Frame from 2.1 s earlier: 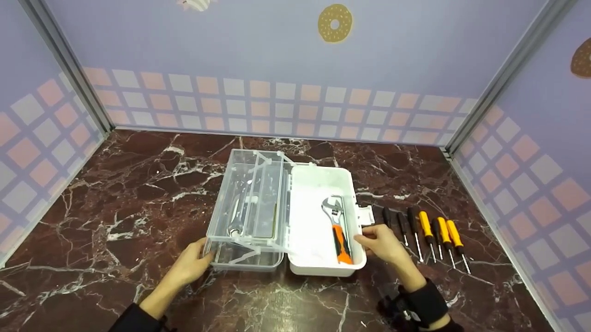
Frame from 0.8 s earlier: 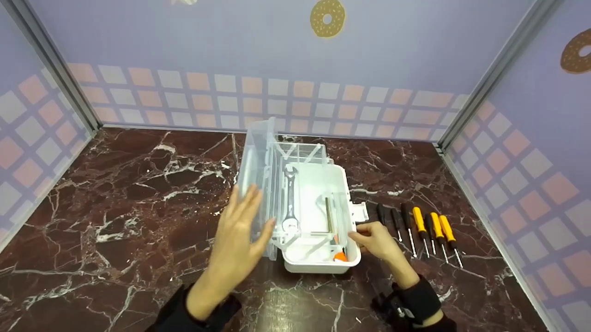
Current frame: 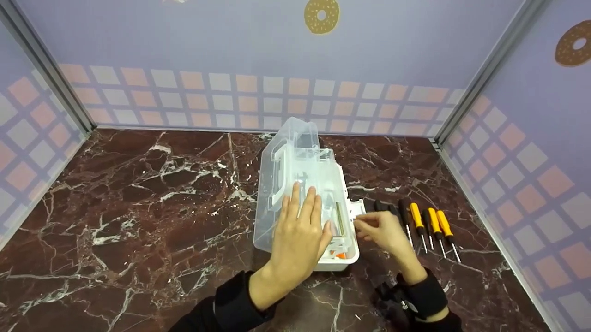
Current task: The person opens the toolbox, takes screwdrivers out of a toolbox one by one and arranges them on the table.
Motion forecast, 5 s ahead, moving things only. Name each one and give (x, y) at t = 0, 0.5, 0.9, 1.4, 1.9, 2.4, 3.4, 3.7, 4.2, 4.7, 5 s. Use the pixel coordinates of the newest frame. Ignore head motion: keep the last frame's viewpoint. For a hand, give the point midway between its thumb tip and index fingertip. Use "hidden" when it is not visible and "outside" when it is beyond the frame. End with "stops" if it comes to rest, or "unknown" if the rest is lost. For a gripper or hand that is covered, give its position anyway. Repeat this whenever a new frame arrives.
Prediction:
left hand: (322, 206) (331, 209) (334, 215) (264, 193) (285, 200) (292, 203) stops
right hand: (349, 217) (333, 186) (332, 186) (340, 192) (349, 205) (351, 218) (367, 197) (361, 202) (358, 199) (352, 195) (350, 198)

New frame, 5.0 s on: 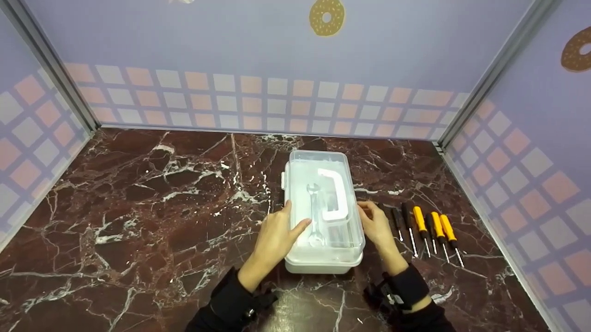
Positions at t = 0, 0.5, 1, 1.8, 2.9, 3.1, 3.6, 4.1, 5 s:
white plastic toolbox with clear lid: (322, 211) (323, 211) (323, 211) (321, 210) (312, 200) (312, 198) (316, 200) (315, 194) (311, 147)
left hand: (297, 206) (297, 206) (296, 205) (361, 240) (301, 232) (283, 220) (268, 207) (275, 197) (282, 145)
right hand: (353, 201) (352, 203) (350, 205) (329, 152) (353, 169) (360, 181) (363, 203) (356, 196) (343, 148)

